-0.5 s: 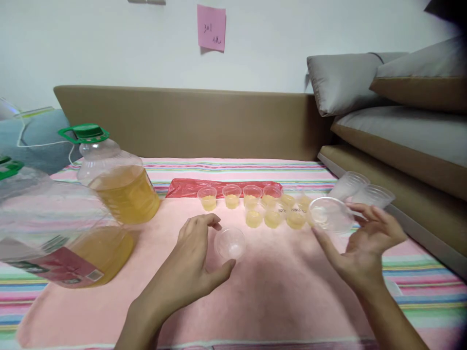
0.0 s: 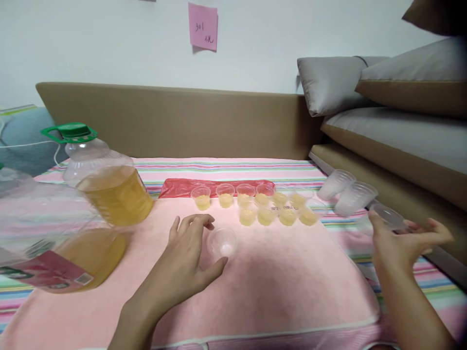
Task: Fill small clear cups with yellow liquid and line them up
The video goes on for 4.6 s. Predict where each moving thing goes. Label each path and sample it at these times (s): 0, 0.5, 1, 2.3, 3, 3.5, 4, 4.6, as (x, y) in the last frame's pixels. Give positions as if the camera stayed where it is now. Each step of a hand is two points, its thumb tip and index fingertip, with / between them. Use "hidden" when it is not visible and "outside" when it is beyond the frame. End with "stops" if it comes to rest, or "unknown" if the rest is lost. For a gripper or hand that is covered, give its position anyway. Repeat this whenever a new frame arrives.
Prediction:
small clear plastic cup: (222, 246) (223, 251) (215, 255) (220, 256) (219, 257) (227, 253) (227, 253) (240, 252)
round clear plastic lid: (355, 221) (375, 226) (360, 228) stops
left hand: (221, 255)/(214, 226) (223, 260)/(218, 231) (226, 263)/(220, 233) (179, 230)/(183, 224) (194, 234)/(195, 226) (195, 235)/(196, 227) (195, 235)/(196, 227) (195, 236)/(195, 223)

